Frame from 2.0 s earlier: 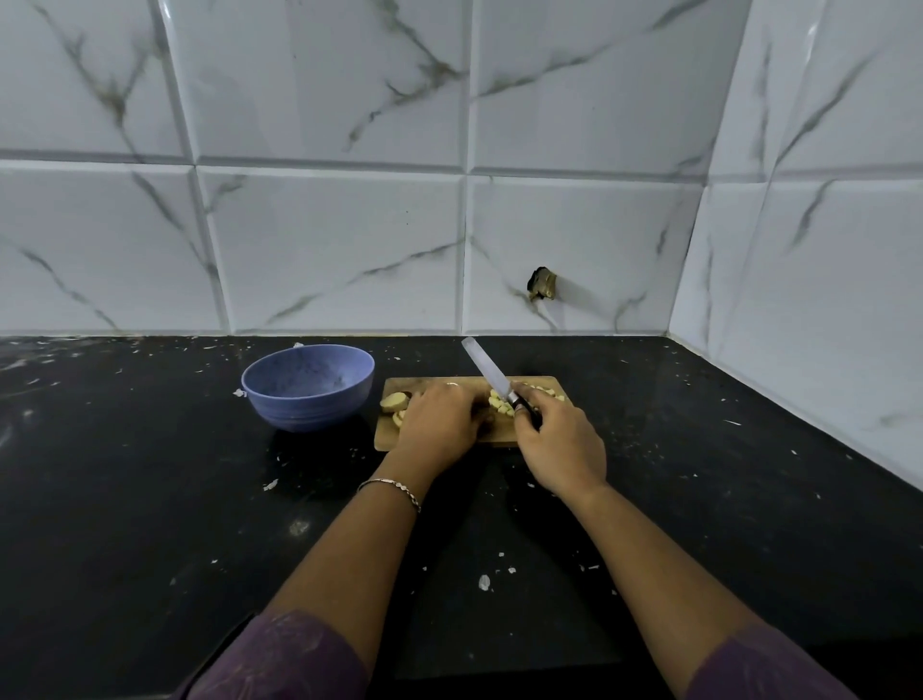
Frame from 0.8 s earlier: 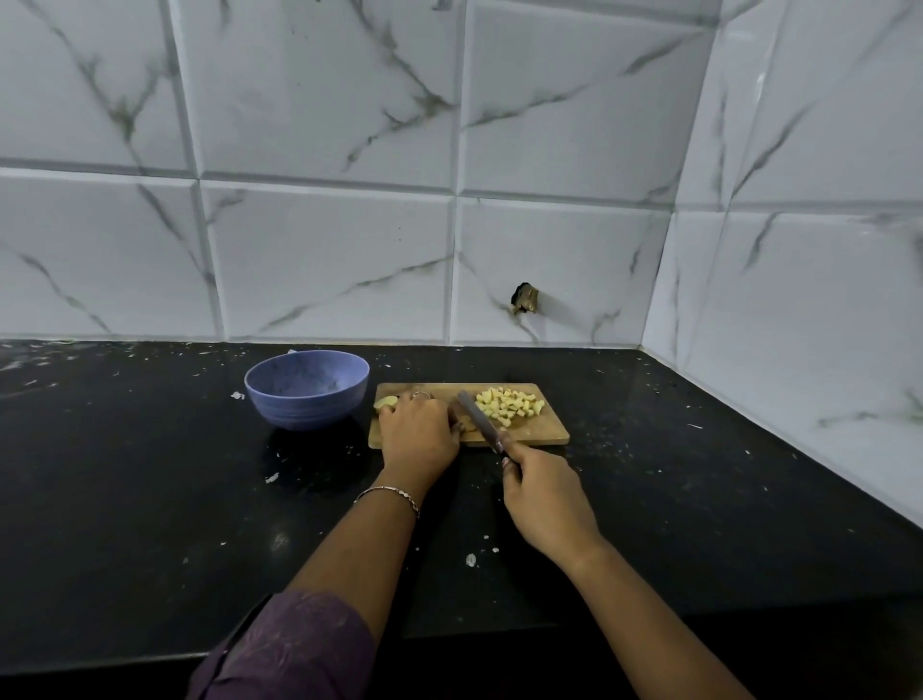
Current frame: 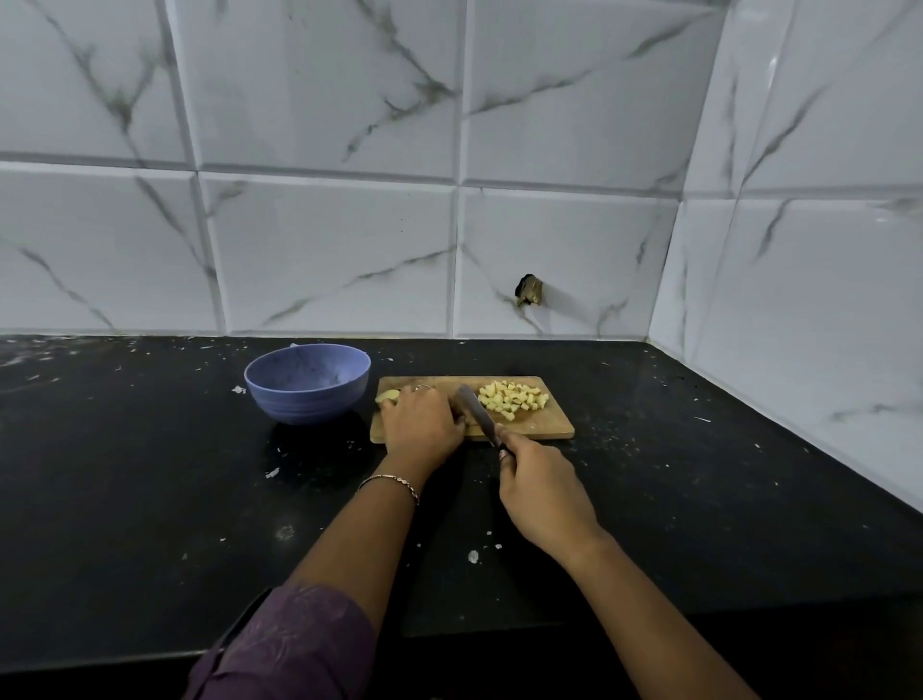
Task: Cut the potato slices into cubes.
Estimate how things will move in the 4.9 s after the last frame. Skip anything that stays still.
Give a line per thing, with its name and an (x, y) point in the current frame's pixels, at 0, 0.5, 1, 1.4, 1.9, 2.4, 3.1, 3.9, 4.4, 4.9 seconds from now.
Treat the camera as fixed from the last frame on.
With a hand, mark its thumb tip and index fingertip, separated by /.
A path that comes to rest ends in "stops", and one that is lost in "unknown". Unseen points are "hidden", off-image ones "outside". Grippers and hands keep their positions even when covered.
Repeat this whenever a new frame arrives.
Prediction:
black-handled kitchen knife: (487, 426) (476, 420) (475, 421) (471, 421) (505, 396) (515, 381) (499, 399) (488, 412) stops
potato slice strips: (467, 420) (470, 419) (472, 418) (474, 418) (473, 418) (480, 414) (483, 404) hidden hidden hidden
left hand: (460, 411)/(445, 410) (460, 409)/(442, 409) (455, 412)/(442, 412) (456, 410)/(443, 409) (451, 401)/(450, 394) (480, 412)/(457, 403) (472, 407)/(471, 400) (471, 408)/(457, 404) (469, 406)/(462, 403) (461, 404)/(455, 410)
right hand: (501, 443)/(495, 409) (493, 465)/(483, 405) (493, 458)/(487, 403) (492, 463)/(476, 407) (523, 412)/(513, 384) (528, 399)/(527, 375) (522, 416)/(508, 392) (513, 430)/(496, 402) (507, 431)/(487, 402) (508, 427)/(494, 392)

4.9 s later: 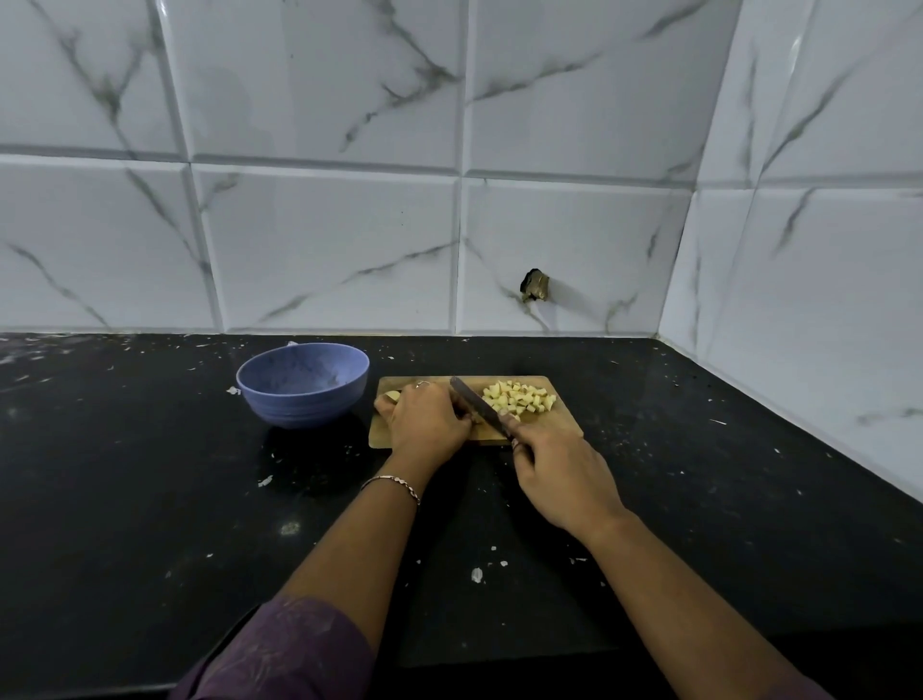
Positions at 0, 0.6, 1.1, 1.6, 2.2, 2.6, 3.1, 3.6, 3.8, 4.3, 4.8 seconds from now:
left hand: (464, 407)/(457, 412) (467, 406)/(458, 411) (468, 406)/(455, 407) (469, 407)/(463, 404) (448, 414)/(441, 403) (447, 412)/(431, 408) (457, 415)/(442, 412) (465, 404)/(456, 403) stops

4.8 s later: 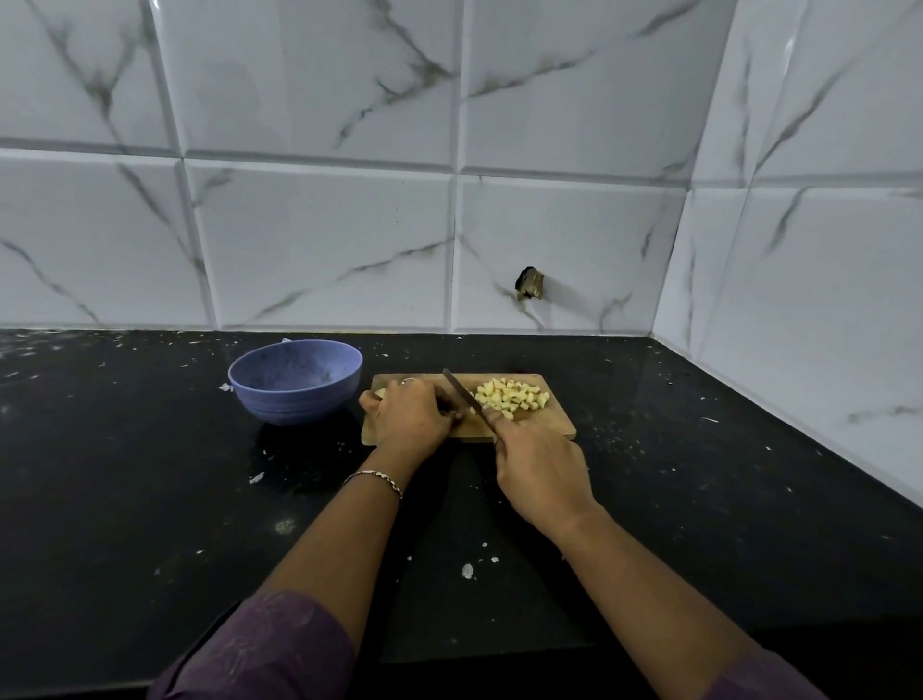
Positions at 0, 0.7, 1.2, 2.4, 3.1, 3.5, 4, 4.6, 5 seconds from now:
left hand: (457, 403)/(450, 402) (450, 402)/(445, 401) (449, 401)/(443, 403) (444, 407)/(428, 402) (445, 401)/(436, 400) (443, 402)/(437, 396) (381, 378)/(395, 365) (410, 405)/(396, 389) (406, 395)/(399, 386)
right hand: (496, 430)/(483, 389) (489, 431)/(475, 396) (483, 432)/(466, 398) (496, 430)/(483, 393) (481, 435)/(467, 399) (496, 432)/(479, 388) (485, 435)/(471, 398) (499, 426)/(487, 392) (498, 427)/(487, 393)

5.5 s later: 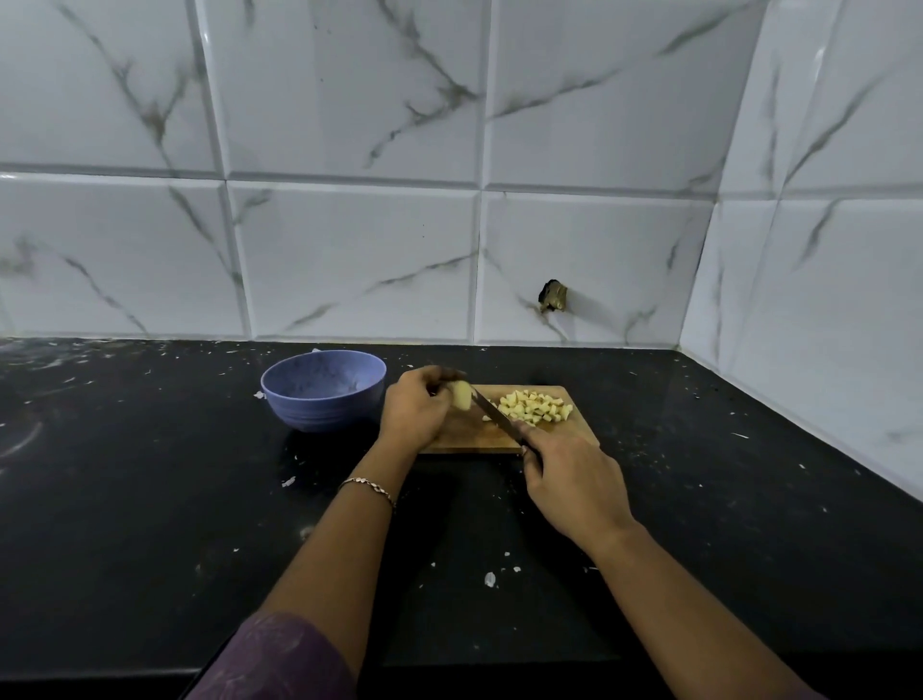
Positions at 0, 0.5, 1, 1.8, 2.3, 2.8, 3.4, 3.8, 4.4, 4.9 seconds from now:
black-handled kitchen knife: (503, 421) (493, 423) (508, 422) (498, 420) (491, 423) (484, 420) (480, 420) (476, 421) (505, 404) (509, 406)
pale yellow potato slice: (459, 394) (472, 424) (478, 428) (482, 423) (480, 423) (476, 420) (471, 422) (475, 419) (482, 420) (491, 421)
left hand: (444, 390)/(467, 374) (465, 400)/(457, 392) (464, 402)/(459, 402) (481, 420)/(465, 415) (478, 418)/(470, 415) (474, 414)/(459, 416) (467, 412)/(456, 415) (466, 411)/(455, 412) (483, 418)/(472, 399) (476, 414)/(463, 409)
right hand: (523, 437)/(513, 402) (516, 440)/(504, 407) (531, 436)/(519, 404) (520, 439)/(507, 404) (511, 449)/(497, 408) (513, 452)/(492, 407) (501, 448)/(489, 404) (499, 452)/(478, 409) (521, 421)/(522, 380) (526, 424)/(531, 388)

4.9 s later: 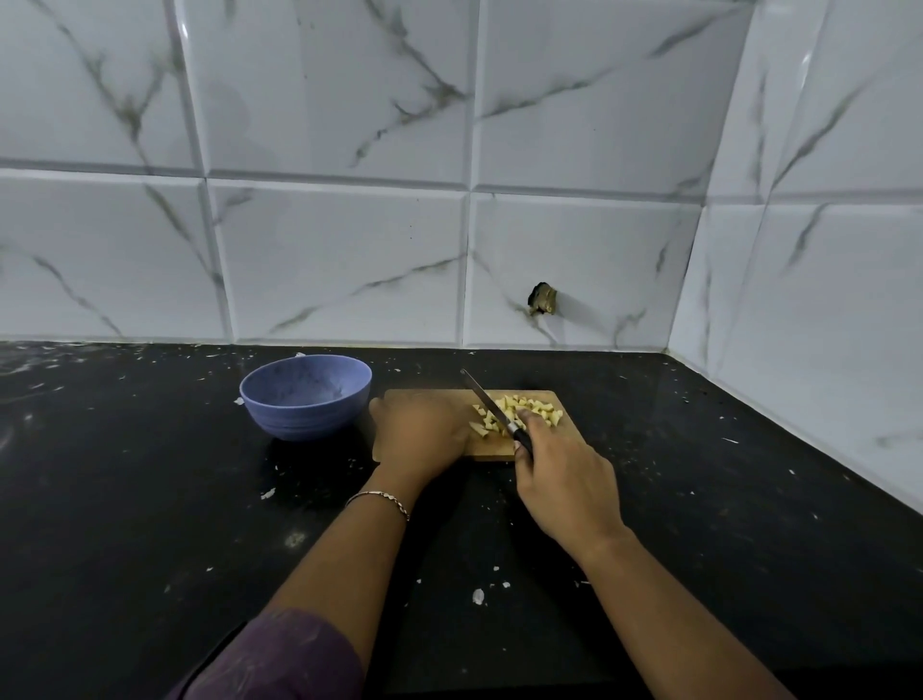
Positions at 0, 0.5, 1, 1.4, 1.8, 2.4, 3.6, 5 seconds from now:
black-handled kitchen knife: (498, 413) (514, 429) (517, 427) (514, 409) (495, 424) (495, 436) (485, 434) (497, 428)
pale yellow potato slice: hidden (400, 431) (400, 431) hidden hidden hidden hidden (451, 427)
left hand: (463, 420)/(451, 415) (482, 429)/(489, 395) (492, 423)/(489, 375) (468, 426)/(482, 417) (476, 426)/(468, 420) (470, 411)/(464, 404) (459, 417)/(455, 407) (466, 425)/(453, 403)
right hand: (515, 431)/(520, 394) (531, 443)/(528, 415) (534, 443)/(532, 422) (537, 437)/(537, 410) (517, 443)/(504, 402) (515, 450)/(496, 412) (510, 458)/(488, 415) (518, 448)/(504, 408)

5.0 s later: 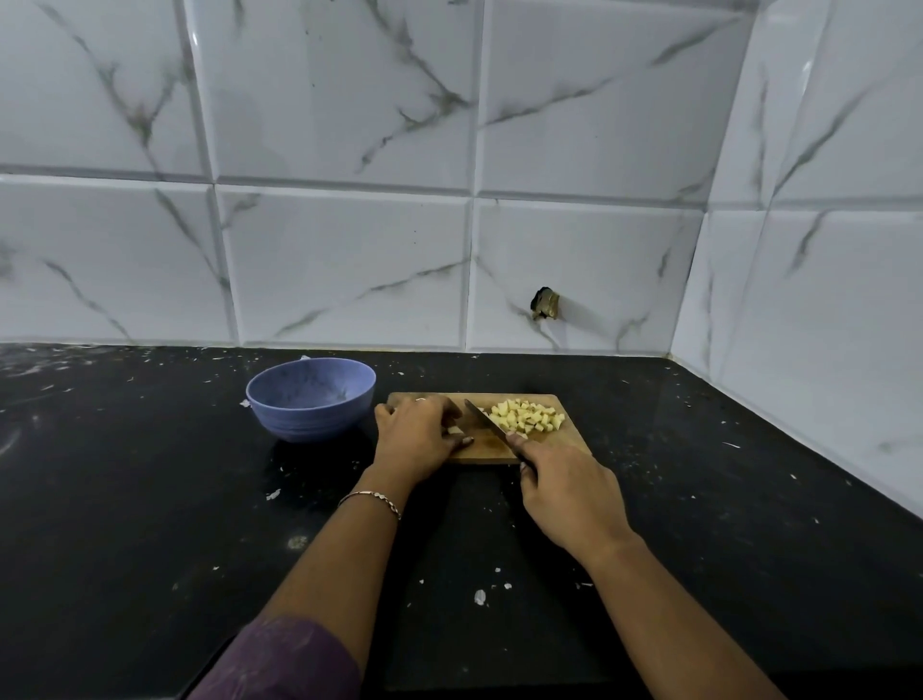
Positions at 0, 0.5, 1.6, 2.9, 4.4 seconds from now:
black-handled kitchen knife: (499, 432) (498, 431) (496, 429) (496, 424) (496, 451)
pale yellow potato slice: (454, 430) (449, 434) (472, 432) (479, 428) (470, 436)
left hand: (469, 429)/(456, 406) (452, 427)/(447, 407) (460, 426)/(461, 415) (468, 422)/(468, 421) (467, 425)/(456, 424)
right hand: (520, 451)/(506, 411) (519, 450)/(505, 411) (517, 448)/(503, 408) (519, 447)/(504, 408) (515, 478)/(507, 435)

